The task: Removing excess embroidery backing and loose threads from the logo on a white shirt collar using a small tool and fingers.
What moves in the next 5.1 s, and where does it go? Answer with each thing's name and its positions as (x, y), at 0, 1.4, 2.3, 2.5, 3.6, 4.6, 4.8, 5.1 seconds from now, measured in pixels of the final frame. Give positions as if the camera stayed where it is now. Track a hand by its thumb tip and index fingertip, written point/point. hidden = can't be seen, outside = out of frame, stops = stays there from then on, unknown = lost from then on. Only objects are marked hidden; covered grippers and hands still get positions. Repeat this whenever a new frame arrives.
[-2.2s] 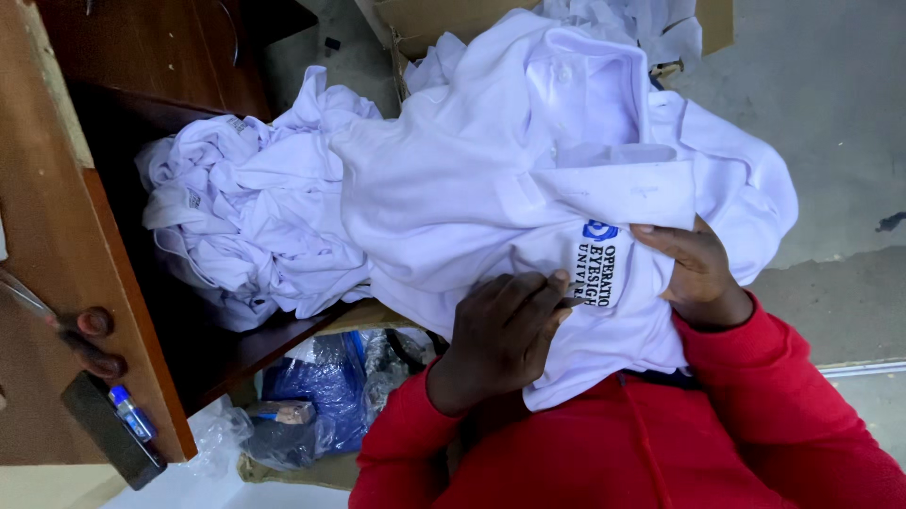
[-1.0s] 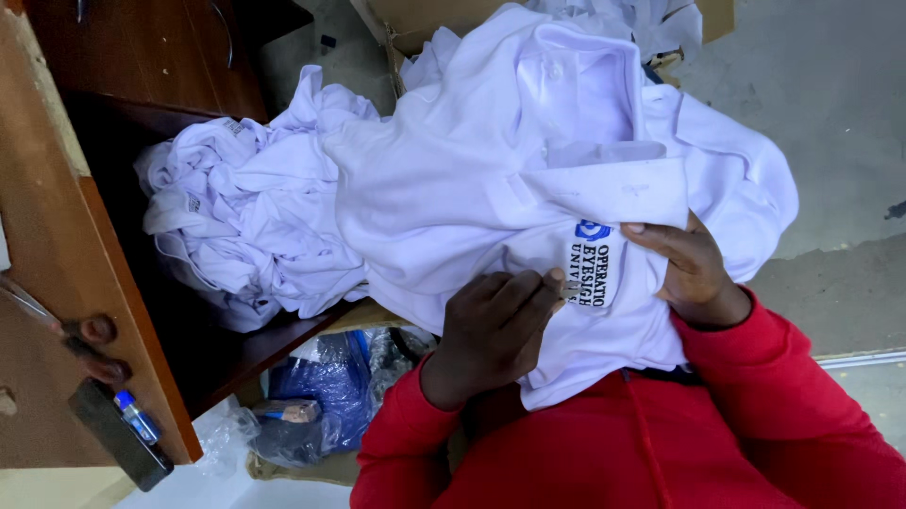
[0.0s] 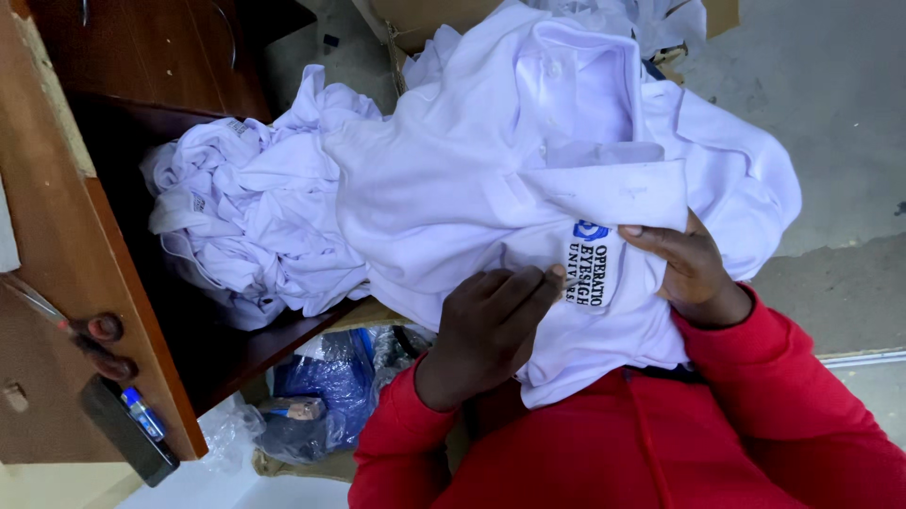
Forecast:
left hand: (536, 309)/(562, 279) (563, 300)/(569, 276) (546, 294)/(562, 280) (560, 302)/(564, 277) (559, 302)/(564, 283) (557, 296)/(566, 281) (554, 311)/(553, 277) (527, 392)/(553, 389)
right hand: (612, 260)/(607, 186) (601, 267)/(583, 207) (600, 264)/(592, 203) (607, 259)/(600, 198) (591, 267)/(593, 195) (606, 264)/(609, 197) (622, 265)/(616, 199) (640, 247)/(605, 199)

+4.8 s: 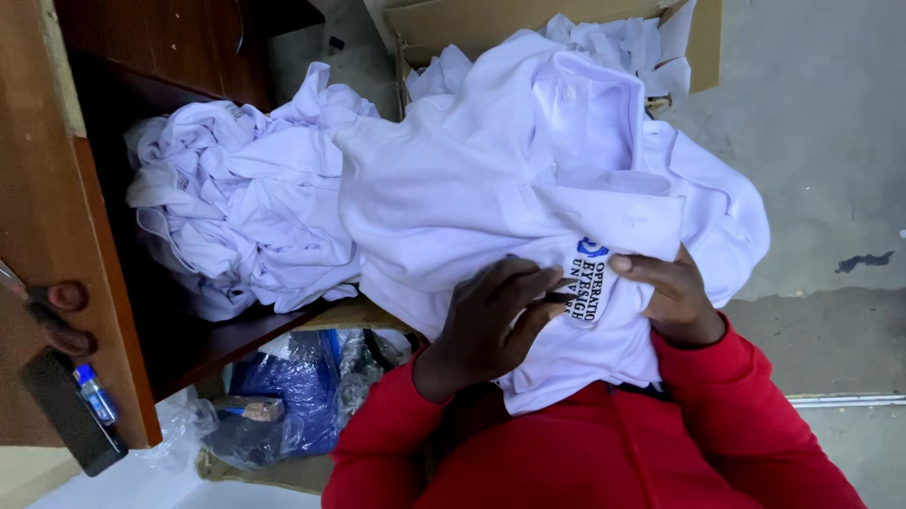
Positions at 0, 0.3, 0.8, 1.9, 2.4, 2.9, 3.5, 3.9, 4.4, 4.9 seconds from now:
small thread snips: (559, 293) hidden hidden hidden (539, 278) stops
left hand: (559, 307)/(560, 275) (528, 382)/(556, 378) (503, 300)/(532, 261) (542, 289)/(544, 238) (543, 298)/(542, 281) (537, 292)/(541, 276) (534, 293)/(539, 274) (533, 293)/(538, 273) (531, 293)/(538, 272) (536, 289)/(539, 281)
right hand: (616, 277)/(614, 215) (637, 259)/(605, 214) (615, 168)/(559, 186) (588, 258)/(564, 207) (591, 257)/(566, 212) (592, 259)/(561, 219) (595, 264)/(567, 203) (596, 266)/(564, 210) stops

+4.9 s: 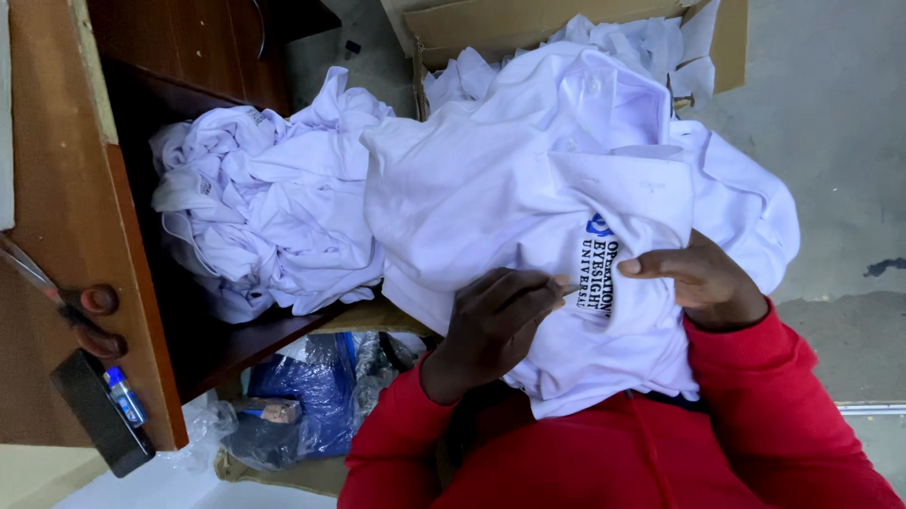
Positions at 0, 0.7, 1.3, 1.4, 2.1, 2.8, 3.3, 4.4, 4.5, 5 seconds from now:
left hand: (559, 299)/(562, 292) (569, 314)/(569, 299) (574, 310)/(578, 290) (575, 309)/(579, 286) (572, 301)/(576, 287) (571, 311)/(570, 291) (567, 310)/(573, 293) stops
right hand: (620, 272)/(587, 217) (619, 269)/(589, 223) (621, 267)/(590, 205) stops

